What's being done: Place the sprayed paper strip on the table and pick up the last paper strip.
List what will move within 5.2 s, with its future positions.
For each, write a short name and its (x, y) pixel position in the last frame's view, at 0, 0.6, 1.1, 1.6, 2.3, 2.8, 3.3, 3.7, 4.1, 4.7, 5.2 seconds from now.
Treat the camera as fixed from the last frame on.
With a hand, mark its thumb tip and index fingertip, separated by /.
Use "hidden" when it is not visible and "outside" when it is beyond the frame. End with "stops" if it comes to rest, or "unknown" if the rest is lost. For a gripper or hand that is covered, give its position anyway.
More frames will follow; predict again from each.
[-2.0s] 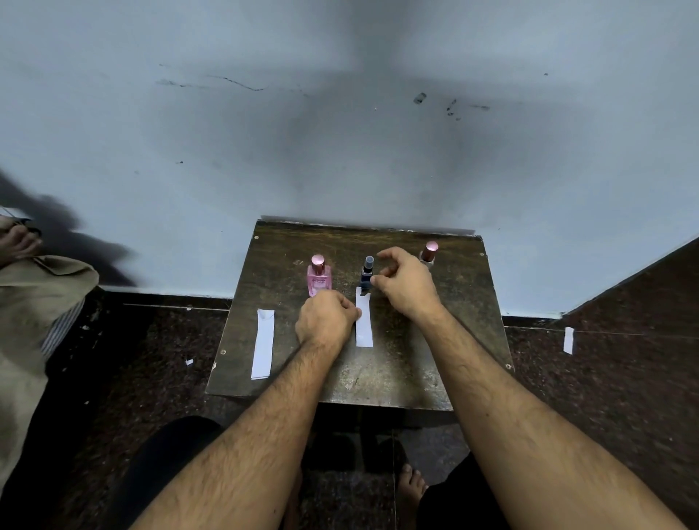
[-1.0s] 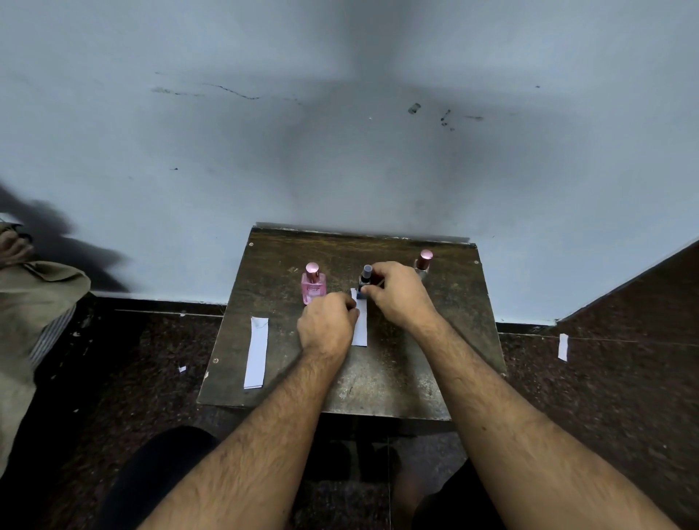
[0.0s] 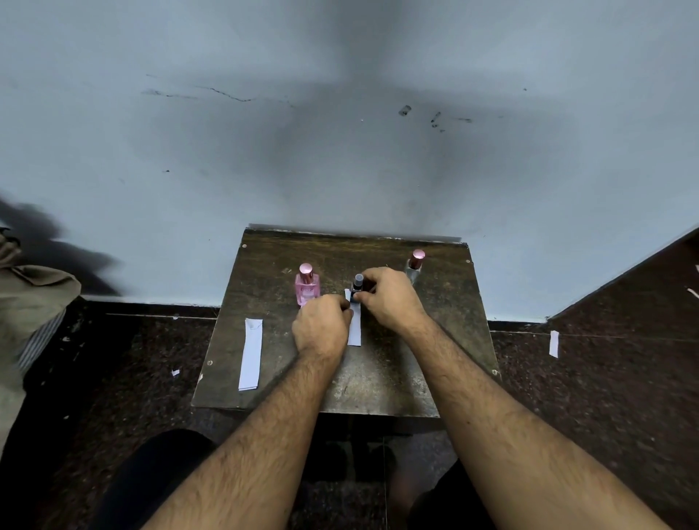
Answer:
white paper strip with torn end: (251, 354) (251, 354) (251, 354) (251, 354) (251, 354) (235, 364) (235, 361) (240, 356) (233, 356) (248, 344) (230, 318)
left hand: (350, 307)/(348, 296) (350, 306)/(347, 296) (348, 310)/(346, 302) (295, 325)/(295, 325) (238, 370)/(241, 360) (235, 367)/(240, 355) (232, 357)/(244, 356) (239, 340)/(232, 374) (246, 345)/(246, 362) (251, 335)/(249, 344) (259, 344)/(247, 348)
right hand: (355, 296)/(356, 290) (357, 297)/(355, 285) (360, 302)/(362, 277) (334, 338)/(334, 339) (247, 376)/(258, 364) (257, 364)/(257, 352) (258, 360)/(256, 351) (260, 364)/(257, 343) (247, 359)/(252, 350) (268, 332)/(270, 338) (264, 301)/(261, 309)

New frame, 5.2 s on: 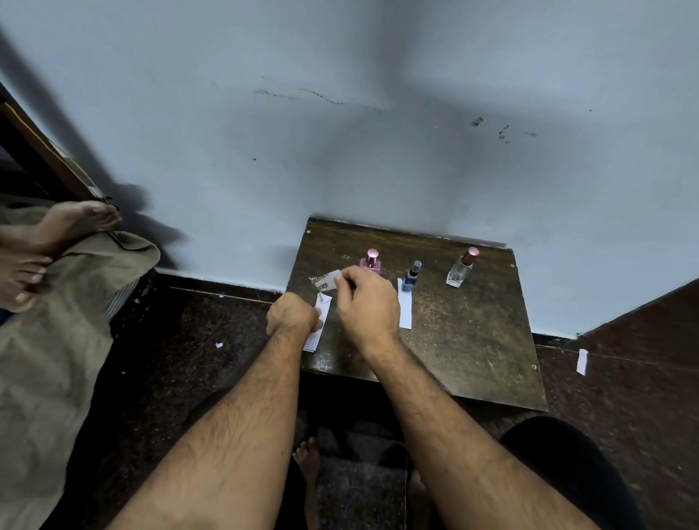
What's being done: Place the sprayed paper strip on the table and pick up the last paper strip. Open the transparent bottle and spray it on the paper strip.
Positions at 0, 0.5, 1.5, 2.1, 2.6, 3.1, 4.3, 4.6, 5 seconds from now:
white paper strip with torn end: (328, 281) (348, 302) (487, 288) (480, 296) (472, 313) (470, 311) (551, 305) (551, 308) (535, 285)
white paper strip: (319, 321) (323, 307) (334, 321) stops
clear glass perfume bottle: (459, 272) (459, 272) (459, 272) (459, 272) (459, 272) (460, 276) (498, 320) (539, 317) (527, 303)
metallic pink bottle cap: (471, 256) (471, 256) (471, 256) (471, 256) (471, 256) (471, 257) (516, 265) (505, 278) (509, 292)
left hand: (320, 318)/(308, 320) (322, 306)/(324, 316) (438, 263)/(439, 269) (437, 277)/(423, 266) (438, 299)/(446, 296) (440, 296)/(451, 294) (521, 256)/(507, 270) (508, 257)/(498, 281) (508, 275)/(502, 301)
right hand: (342, 274)/(337, 282) (358, 311)/(355, 306) (491, 314)/(480, 298) (510, 302)/(504, 296) (468, 286)/(479, 272) (457, 274)/(465, 265) (494, 316)/(494, 309) (525, 304)/(530, 304) (494, 295)/(515, 295)

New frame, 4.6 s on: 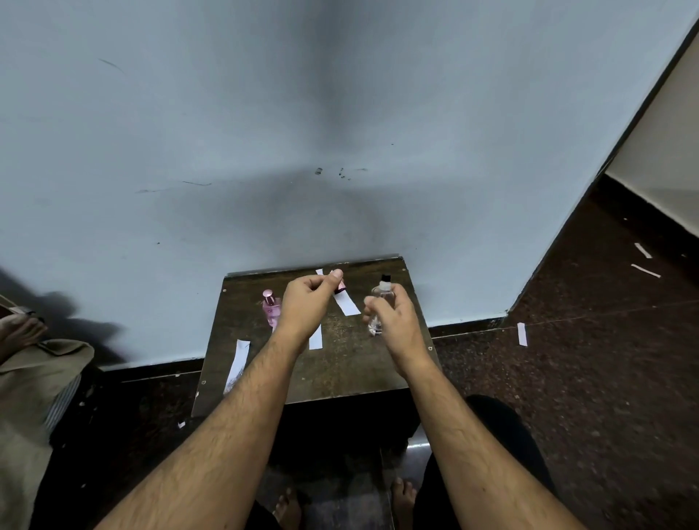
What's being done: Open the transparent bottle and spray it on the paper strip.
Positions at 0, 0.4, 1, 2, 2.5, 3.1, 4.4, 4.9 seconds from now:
white paper strip with torn end: (343, 297) (337, 286) (341, 316) (344, 319) (345, 318) (340, 305) (174, 4) outside
clear glass perfume bottle: (381, 306) (374, 298) (393, 289) (376, 277) (382, 273) (380, 269) outside outside
metallic pink bottle cap: (340, 284) (351, 294) (379, 289) hidden hidden hidden (380, 300) (380, 300)
left hand: (340, 268)/(347, 288) (353, 281)/(359, 303) (340, 311)/(345, 307) (342, 313)/(344, 309) (341, 310)/(341, 304) (334, 304)/(330, 289) (148, 35)/(150, 44) outside
right hand: (364, 299)/(371, 298) (344, 300)/(365, 295) (381, 288)/(388, 296) (378, 288)/(378, 285) (375, 284)/(382, 277) (371, 272)/(371, 270) (287, 8)/outside outside

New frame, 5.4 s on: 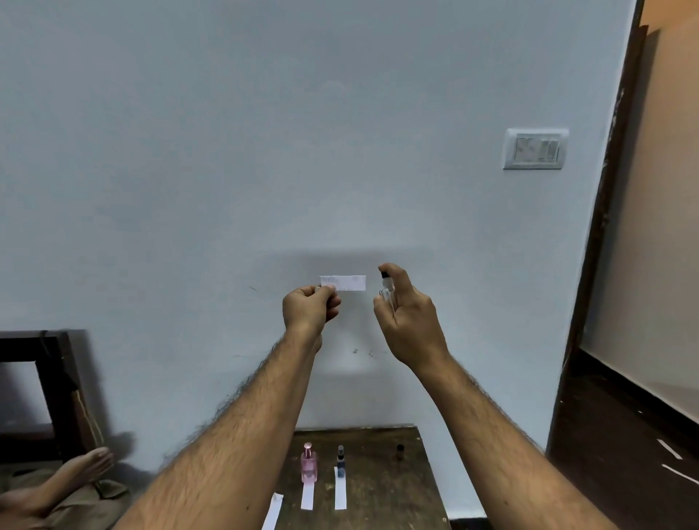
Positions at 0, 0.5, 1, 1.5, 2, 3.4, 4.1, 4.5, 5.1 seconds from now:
white paper strip with torn end: (343, 283) (344, 289) (343, 292) (344, 293) (342, 295) (326, 404) (356, 474) (367, 481) (368, 482)
clear glass perfume bottle: (388, 294) (392, 298) (401, 306) (397, 301) (403, 301) (398, 406) (389, 455) (381, 454) (374, 455)
left hand: (328, 288)/(331, 292) (327, 294)/(328, 297) (327, 297)/(330, 302) (329, 298)/(331, 303) (327, 300)/(329, 304) (315, 406)/(316, 410) (344, 474)/(334, 460) (356, 478)/(351, 464) (355, 471)/(365, 466)
right hand: (383, 294)/(381, 269) (388, 299)/(387, 273) (398, 308)/(397, 285) (394, 302)/(393, 274) (399, 301)/(400, 274) (386, 400)/(396, 388) (382, 454)/(391, 440) (375, 457)/(380, 444) (372, 461)/(376, 436)

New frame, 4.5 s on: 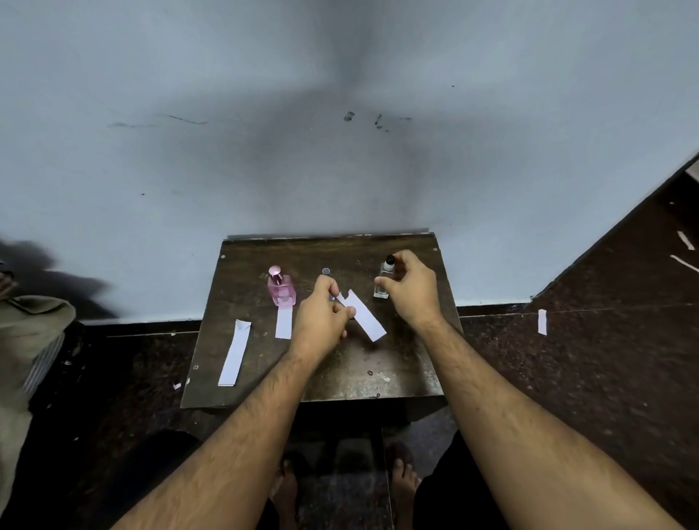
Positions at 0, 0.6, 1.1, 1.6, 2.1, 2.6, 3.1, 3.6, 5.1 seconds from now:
white paper strip with torn end: (364, 316) (365, 310) (371, 307) (373, 307) (376, 306) (377, 308) (378, 307) (370, 304) hidden
metallic pink bottle cap: (411, 268) (411, 268) (409, 265) (406, 237) (379, 250) (376, 260) (376, 257) (376, 267) (376, 267)
left hand: (348, 310)/(340, 297) (346, 299)/(361, 291) (356, 298)/(367, 286) (358, 298)/(367, 280) (362, 296)/(366, 260) (364, 297)/(367, 262) (364, 297)/(363, 260) (359, 296)/(345, 266) (71, 44)/(136, 64)
right hand: (375, 282)/(385, 266) (371, 286)/(378, 252) (401, 268)/(407, 261) (406, 232)/(398, 230) (378, 253)/(373, 238) (376, 264)/(370, 252) (376, 264)/(370, 241) (383, 250)/(384, 245) unknown

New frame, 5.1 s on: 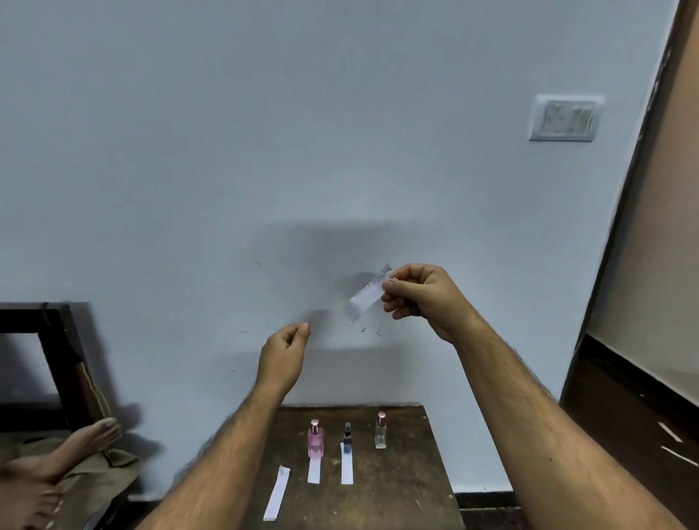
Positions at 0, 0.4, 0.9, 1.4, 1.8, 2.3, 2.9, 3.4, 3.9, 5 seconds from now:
white paper strip with torn end: (369, 294) (383, 279) (370, 357) (376, 359) (369, 357) (370, 364) (379, 336) (383, 343) (379, 343) (378, 349)
left hand: (305, 325)/(309, 325) (323, 352)/(305, 327) (323, 400)/(316, 375) (328, 404)/(321, 379) (333, 401)/(324, 377) (332, 398)/(323, 373) (331, 392)/(322, 368) (334, 392)/(324, 368) stops
right hand: (383, 285)/(387, 289) (394, 279)/(400, 279) (389, 347)/(389, 350) (389, 350)/(390, 355) (386, 346)/(388, 348) (389, 353)/(388, 356) (391, 333)/(389, 336) (394, 341)/(394, 345) (393, 335)/(394, 337) (394, 336)/(396, 338)

